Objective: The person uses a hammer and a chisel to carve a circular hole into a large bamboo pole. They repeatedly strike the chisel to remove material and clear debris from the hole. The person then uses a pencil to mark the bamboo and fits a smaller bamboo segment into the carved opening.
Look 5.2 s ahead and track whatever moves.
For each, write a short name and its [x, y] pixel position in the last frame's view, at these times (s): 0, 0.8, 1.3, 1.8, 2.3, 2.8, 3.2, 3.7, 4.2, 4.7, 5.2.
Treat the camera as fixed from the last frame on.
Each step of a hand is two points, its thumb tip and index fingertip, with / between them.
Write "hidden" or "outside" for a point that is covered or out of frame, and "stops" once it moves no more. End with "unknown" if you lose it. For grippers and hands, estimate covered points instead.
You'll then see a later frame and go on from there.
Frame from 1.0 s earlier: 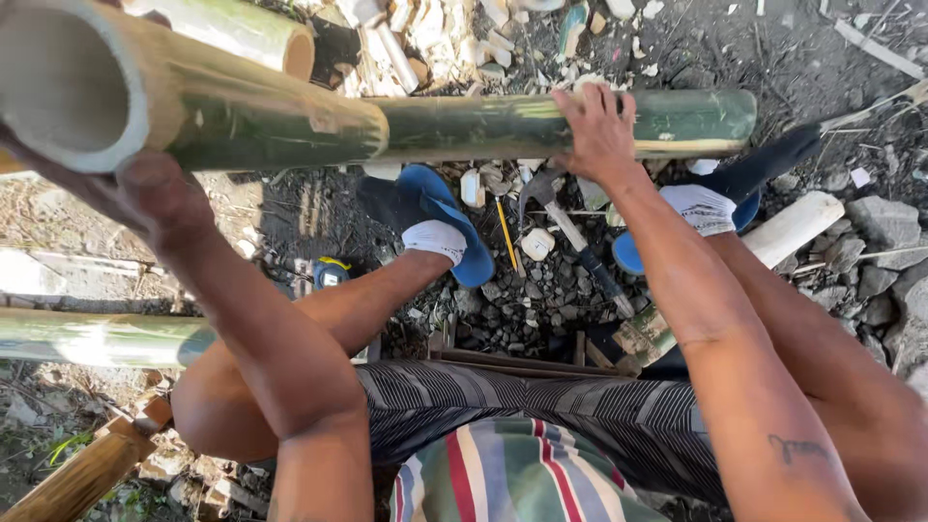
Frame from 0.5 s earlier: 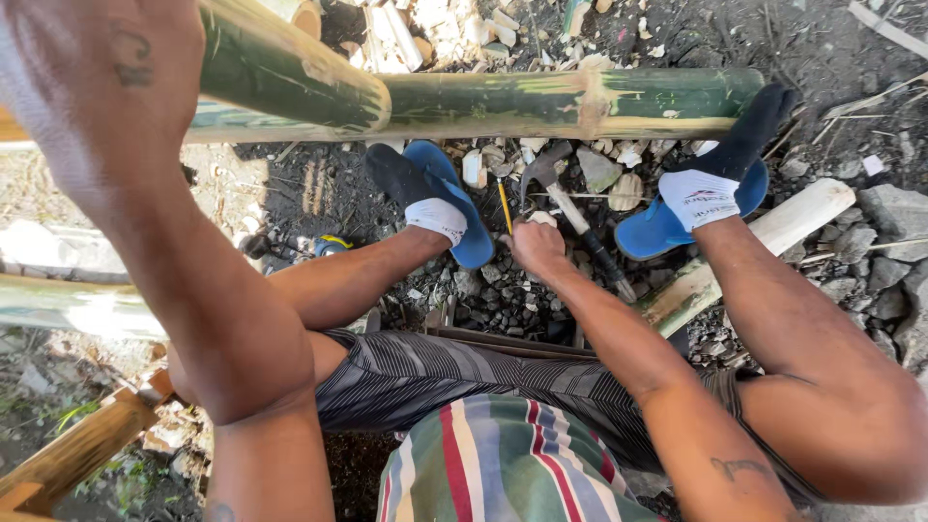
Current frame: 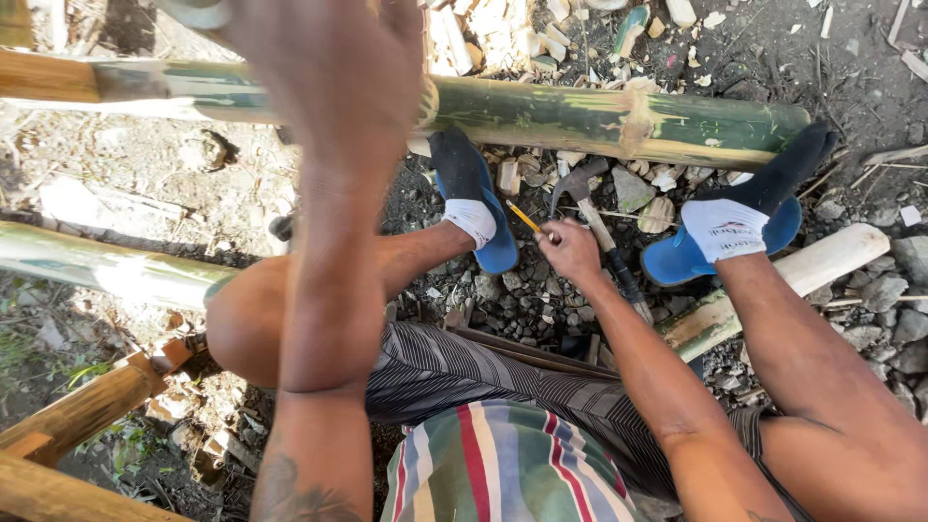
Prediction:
yellow pencil: [532, 225] [617, 105] [613, 104] [633, 80] outside [631, 221] [628, 103] [622, 125] [617, 145] [612, 162] [638, 152]
thick green bamboo segment: [312, 51] [269, 72] stops
shaved pale bamboo segment: hidden hidden hidden hidden outside [612, 82] [652, 287] [578, 285] [618, 275] [712, 109] outside
long green bamboo pole: [450, 107] [431, 100] [433, 103] [428, 103] [425, 104] [435, 94] stops
left hand: outside [491, 142]/[491, 66] [497, 139]/[494, 65] [498, 138]/[495, 60] [499, 138]/[496, 59] [614, 95]/[617, 53] [602, 216]/[622, 144] [566, 221]/[585, 156] [580, 198]/[607, 128] [598, 141]/[600, 41] [596, 98]/outside
right hand: [539, 237]/[541, 228] [585, 103]/[591, 104] [587, 96]/[592, 103] [608, 71]/[606, 66] outside [580, 224]/[616, 150] [590, 159]/[622, 102] [596, 129]/[601, 93] [599, 116]/[617, 74] [605, 124]/[629, 92] [614, 123]/[643, 89]

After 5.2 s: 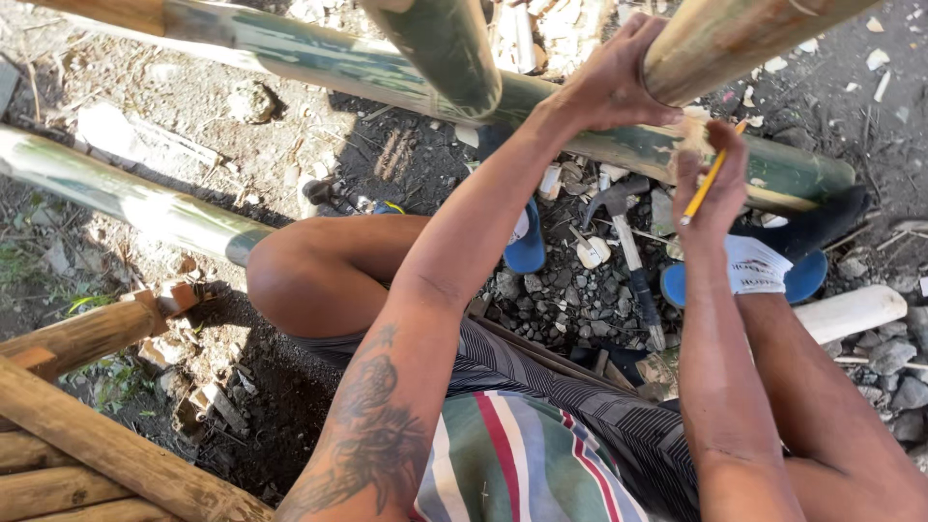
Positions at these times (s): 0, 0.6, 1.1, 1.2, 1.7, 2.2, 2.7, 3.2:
yellow pencil: [712, 174] [734, 132] [731, 74] [671, 119] [777, 139] [910, 140] outside [892, 133]
thick green bamboo segment: [442, 41] [442, 41] [434, 31] [424, 31] [602, 62] [669, 80] [786, 100] [714, 88]
shaved pale bamboo segment: [747, 32] [767, 31] [736, 57] [737, 66] stops
long green bamboo pole: [486, 107] [486, 107] [486, 107] [486, 107] [560, 132] [598, 133] stops
left hand: [673, 124]/[680, 32] [673, 127]/[662, 25] [452, 114]/outside [464, 85]/outside [638, 141]/[568, 25] [558, 121]/[620, 27] [696, 70]/outside [711, 190]/outside
right hand: [686, 150]/[718, 126] [671, 101]/[818, 42] [698, 89]/[753, 24] [659, 128]/[676, 86] [748, 122]/[759, 98] [885, 47]/[900, 8] outside [778, 55]/[804, 14]

